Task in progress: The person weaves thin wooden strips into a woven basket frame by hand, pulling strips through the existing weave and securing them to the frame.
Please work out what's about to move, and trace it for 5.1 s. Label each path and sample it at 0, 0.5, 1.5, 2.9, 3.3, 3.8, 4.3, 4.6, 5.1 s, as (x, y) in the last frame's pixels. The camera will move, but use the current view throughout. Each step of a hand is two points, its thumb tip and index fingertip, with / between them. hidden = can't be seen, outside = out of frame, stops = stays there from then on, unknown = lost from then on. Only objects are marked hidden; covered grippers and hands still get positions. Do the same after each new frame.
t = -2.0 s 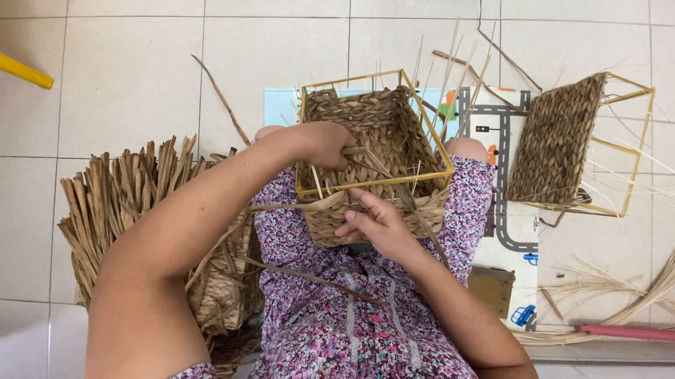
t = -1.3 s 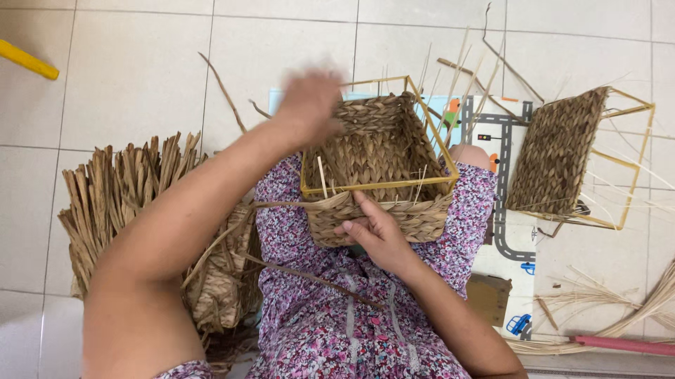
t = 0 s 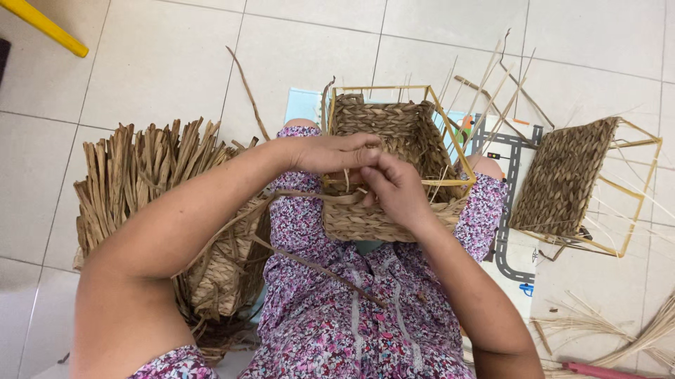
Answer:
long dried weaving strand: (285, 193) (285, 193) (325, 204) (378, 205) (329, 218) (282, 258) (238, 261) (282, 276) (294, 298)
dried weaving strand: (324, 105) (321, 95) hidden (303, 298) (357, 218) (349, 229) (341, 248) (337, 247) (335, 263)
left hand: (373, 155)/(378, 139) (360, 148)/(373, 130) (329, 214)/(320, 207) (361, 216)/(367, 190) (363, 217)/(361, 183) (342, 191)/(349, 181) (339, 198)/(343, 191) (334, 196)/(338, 191) (350, 208)/(350, 194)
right hand: (364, 171)/(357, 169) (337, 190)/(339, 181) (362, 178)/(362, 167) (377, 237)/(391, 219) (326, 304)/(314, 259) (260, 376)/(219, 361) (382, 187)/(377, 175) (376, 192)/(366, 182) (370, 189)/(372, 187)

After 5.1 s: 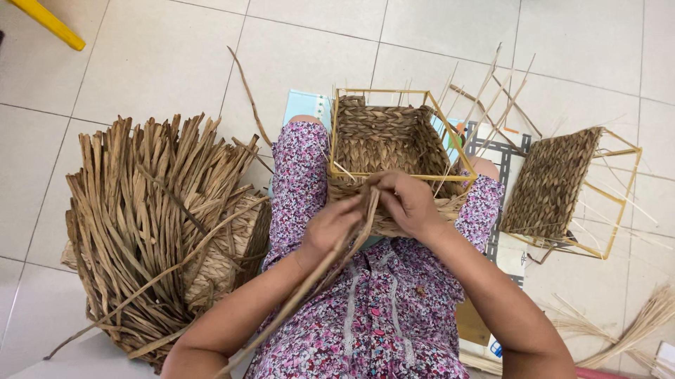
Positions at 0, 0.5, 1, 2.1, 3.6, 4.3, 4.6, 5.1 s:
long dried weaving strand: (301, 295) (316, 291) (319, 299) (322, 303) (247, 233) (324, 232) (319, 232) (247, 212)
dried weaving strand: (340, 263) (354, 247) (368, 231) (296, 191) (316, 228) (239, 227) (337, 187) (329, 191)
left hand: (356, 210)/(356, 196) (362, 234)/(365, 220) (349, 202)/(352, 178) (312, 198)/(302, 171) (349, 189)/(356, 152) (326, 189)/(321, 170) (327, 192)/(322, 189) (331, 180)/(326, 177)
right hand: (377, 191)/(379, 189) (380, 187)/(381, 183) (379, 187)/(372, 178) (364, 191)/(359, 179) (362, 194)/(361, 187) (352, 194)/(341, 175) (348, 176)/(352, 170) (354, 172)/(353, 166)

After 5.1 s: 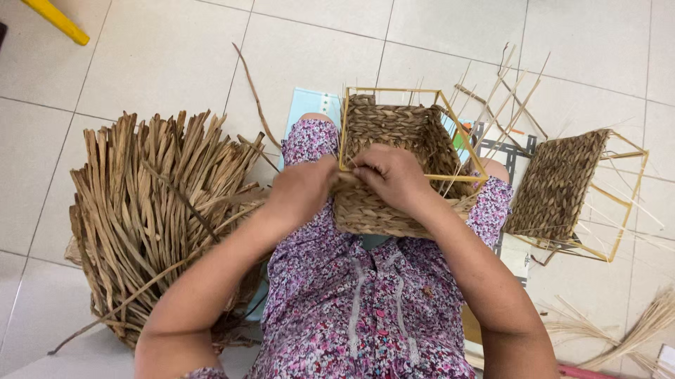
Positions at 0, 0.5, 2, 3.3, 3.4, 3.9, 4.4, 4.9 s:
long dried weaving strand: (248, 211) (242, 198) (248, 206) (281, 252) (278, 254) (292, 248) stops
dried weaving strand: (331, 188) (322, 193) hidden hidden hidden (330, 204) (325, 207) (317, 159)
left hand: (333, 177)/(328, 175) (317, 178)/(317, 169) (337, 188)/(335, 181) (342, 202)/(348, 191) (345, 200)/(351, 189) (328, 170)/(329, 159) (330, 169)/(332, 159) (299, 148)/(299, 142)
right hand: (357, 170)/(356, 163) (346, 180)/(346, 175) (352, 189)/(354, 185) (361, 174)/(359, 173) (357, 184)/(350, 181) (336, 162)/(358, 176) (336, 162)/(359, 178) (347, 152)/(353, 151)

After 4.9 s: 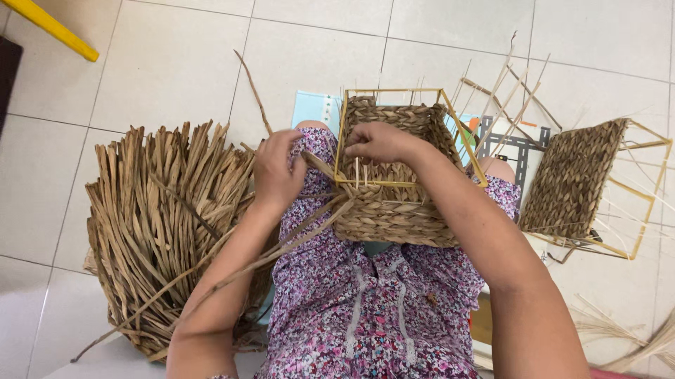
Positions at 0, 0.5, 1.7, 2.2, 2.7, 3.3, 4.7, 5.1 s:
woven basket with yellow wire frame: (401, 168) (399, 168) (399, 170) (400, 164) (401, 168) (397, 172) (386, 178) (373, 197)
long dried weaving strand: (280, 253) (280, 253) (280, 253) (280, 253) (280, 253) (280, 253) (245, 213) (258, 359)
dried weaving strand: (316, 163) (312, 159) (313, 163) (222, 166) (318, 162) (299, 191) (312, 242) (317, 282)
left hand: (298, 154)/(297, 148) (286, 149)/(282, 156) (297, 166)/(297, 155) (129, 170)/(136, 168) (314, 160)/(310, 162) (288, 179)/(289, 170) (306, 175)/(301, 165) (268, 113)/(287, 124)
right hand: (347, 155)/(354, 153) (346, 156)/(351, 150) (360, 177)/(351, 175) (349, 184)/(340, 167) (350, 184)/(339, 168) (341, 179)/(329, 171) (368, 213)/(365, 201) (432, 243)/(429, 233)

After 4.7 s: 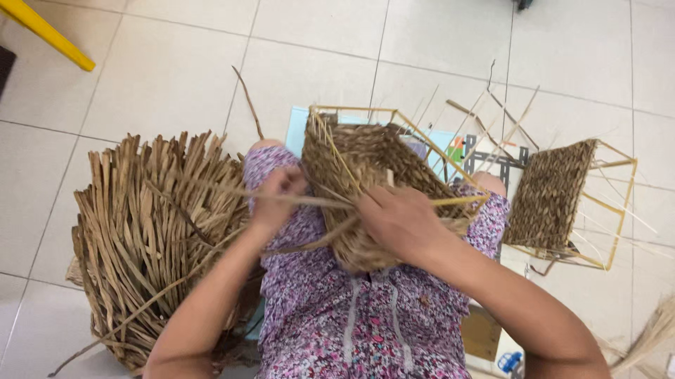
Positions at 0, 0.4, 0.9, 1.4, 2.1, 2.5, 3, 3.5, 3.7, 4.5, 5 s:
woven basket with yellow wire frame: (382, 184) (367, 206) (387, 180) (374, 173) (368, 170) (370, 170) (371, 175) (368, 175) (364, 172) (371, 175) (373, 172)
long dried weaving strand: (264, 196) (261, 298) (378, 252) (396, 253) (409, 263) (397, 258) (383, 253) (388, 251) (387, 251) (416, 202) (350, 180)
dried weaving strand: (311, 243) (319, 280) (433, 235) (442, 226) (420, 235) hidden hidden hidden hidden hidden hidden
left hand: (304, 184)/(300, 175) (269, 125)/(286, 137) (307, 157)/(305, 153) (420, 216)/(427, 209) (446, 203)/(440, 202) (450, 209)/(459, 195) (426, 198)/(426, 197) (416, 198)/(421, 191) (411, 199)/(417, 192) (398, 190)/(404, 181) (434, 193)/(437, 186)
right hand: (364, 217)/(362, 206) (424, 245)/(421, 235) (474, 201)/(473, 191) (462, 200)/(462, 190) (458, 201)/(455, 190) (449, 193)/(452, 187) (445, 197)/(447, 191) (447, 193)/(449, 191) (445, 187)/(449, 187) (433, 197)/(438, 189) (448, 197)/(451, 190)

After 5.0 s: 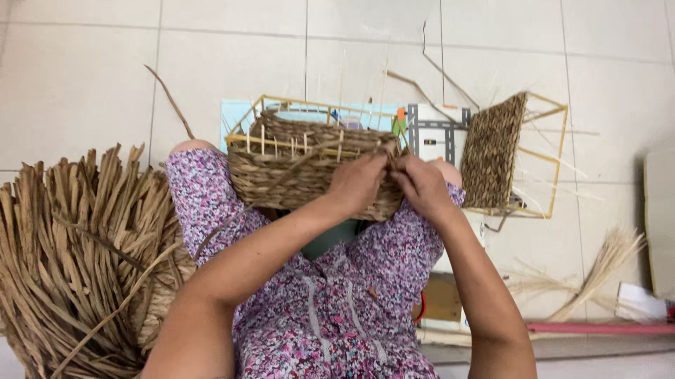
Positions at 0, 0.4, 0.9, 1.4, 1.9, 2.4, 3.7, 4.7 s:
long dried weaving strand: (290, 174) (262, 207) (240, 223) (270, 171) (243, 228) (246, 228) (238, 209) (344, 155)
dried weaving strand: hidden hidden (363, 190) (293, 164) (216, 135) (216, 135) (216, 135) (345, 204)
left hand: (380, 173)/(383, 166) (382, 192)/(387, 182) (350, 175)/(353, 168) (348, 176)/(350, 169) (359, 201)/(356, 197) (370, 183)/(365, 178) (338, 171)/(332, 164) (356, 168)/(359, 165)
right hand: (395, 175)/(396, 168) (384, 170)/(386, 164) (386, 165)/(383, 159) (388, 167)/(386, 161) (372, 174)/(372, 166) (380, 179)/(383, 172) (378, 163)/(391, 159) (370, 176)/(373, 173)

